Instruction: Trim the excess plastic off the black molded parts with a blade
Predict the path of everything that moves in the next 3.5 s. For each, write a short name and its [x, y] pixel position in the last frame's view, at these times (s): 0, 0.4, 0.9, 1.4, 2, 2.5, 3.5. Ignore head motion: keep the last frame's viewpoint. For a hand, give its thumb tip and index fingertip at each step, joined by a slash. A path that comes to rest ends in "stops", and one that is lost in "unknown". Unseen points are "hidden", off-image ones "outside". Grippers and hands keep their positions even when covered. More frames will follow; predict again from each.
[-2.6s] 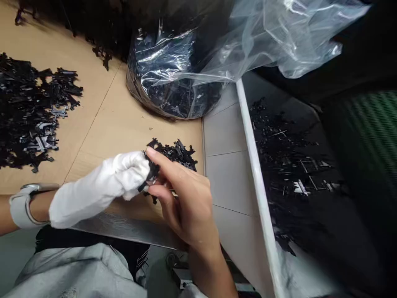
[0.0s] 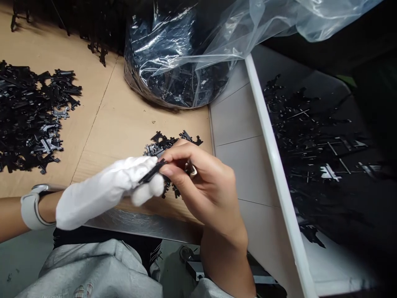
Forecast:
small trimming blade: [191, 170] [192, 160] [175, 165] [176, 155] [159, 175] [174, 167] [80, 95]
black molded plastic part: [152, 171] [152, 161] [149, 161] [146, 159] [144, 157] [152, 155] hidden
left hand: [146, 157]/[156, 174] [151, 150]/[143, 161] unknown
right hand: [153, 163]/[158, 173] [176, 159]/[157, 150] [161, 168]/[146, 153] [169, 160]/[154, 152] [144, 177]/[142, 173] [145, 171]/[152, 150] [82, 112]/[82, 111]

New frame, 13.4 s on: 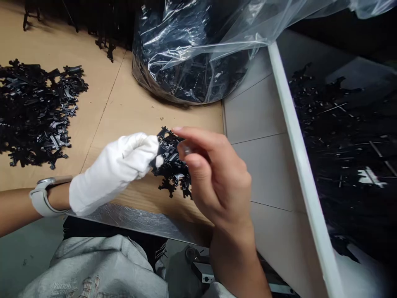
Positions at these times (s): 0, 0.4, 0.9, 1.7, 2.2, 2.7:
small trimming blade: [186, 150] [182, 156] [187, 146] [163, 170] [167, 154] [194, 165]
black molded plastic part: [156, 157] [156, 154] [158, 167] [150, 155] [152, 153] hidden
left hand: [154, 140]/[145, 161] [154, 144]/[146, 163] [154, 147]/[146, 165] [144, 143]/[141, 156] [145, 150]/[141, 159] unknown
right hand: [186, 152]/[165, 135] [171, 159]/[152, 145] [183, 151]/[170, 136] [147, 175]/[145, 170] [161, 159]/[157, 153] [159, 163]/[159, 144]

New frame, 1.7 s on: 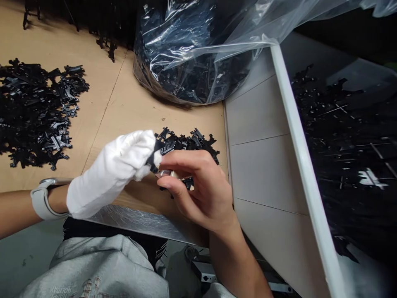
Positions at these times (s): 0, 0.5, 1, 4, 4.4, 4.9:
small trimming blade: [167, 173] [171, 156] [198, 168] [169, 177] stops
right hand: [151, 177]/[149, 173] [165, 162]/[161, 156] [161, 165]/[162, 146] [149, 181]/[137, 149] [149, 186]/[134, 151] [152, 188]/[133, 152]

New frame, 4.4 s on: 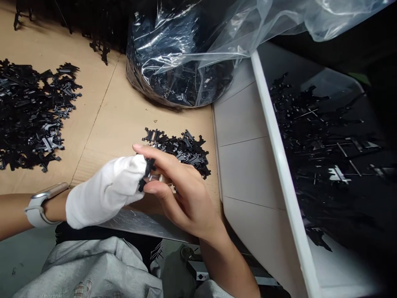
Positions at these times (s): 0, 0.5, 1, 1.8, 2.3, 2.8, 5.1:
small trimming blade: [158, 177] [158, 178] [157, 177] [165, 172] [178, 165] [194, 168] [162, 170]
black molded plastic part: [147, 172] [145, 174] [144, 173] [145, 167] [146, 167] [151, 167] [143, 150]
left hand: [145, 180]/[158, 174] [144, 179]/[145, 185] [139, 174]/[145, 185] [146, 178]/[152, 179] [147, 160]/[130, 182] [157, 154]/[145, 182] [147, 136]/[133, 151]
right hand: [138, 185]/[125, 152] [142, 187]/[124, 152] [139, 183]/[126, 155] [138, 177]/[130, 153] [149, 158]/[144, 161] [154, 159]/[163, 173] [146, 171]/[146, 164]

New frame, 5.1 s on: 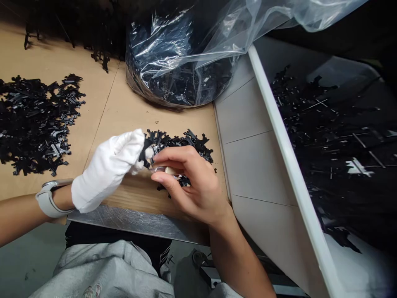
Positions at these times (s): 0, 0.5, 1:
small trimming blade: [164, 170] [167, 169] [166, 158]
left hand: [148, 138]/[136, 153] [154, 137]/[136, 155] [153, 148]/[148, 154]
right hand: [149, 171]/[148, 164] [147, 169]/[147, 163] [147, 164]/[151, 143]

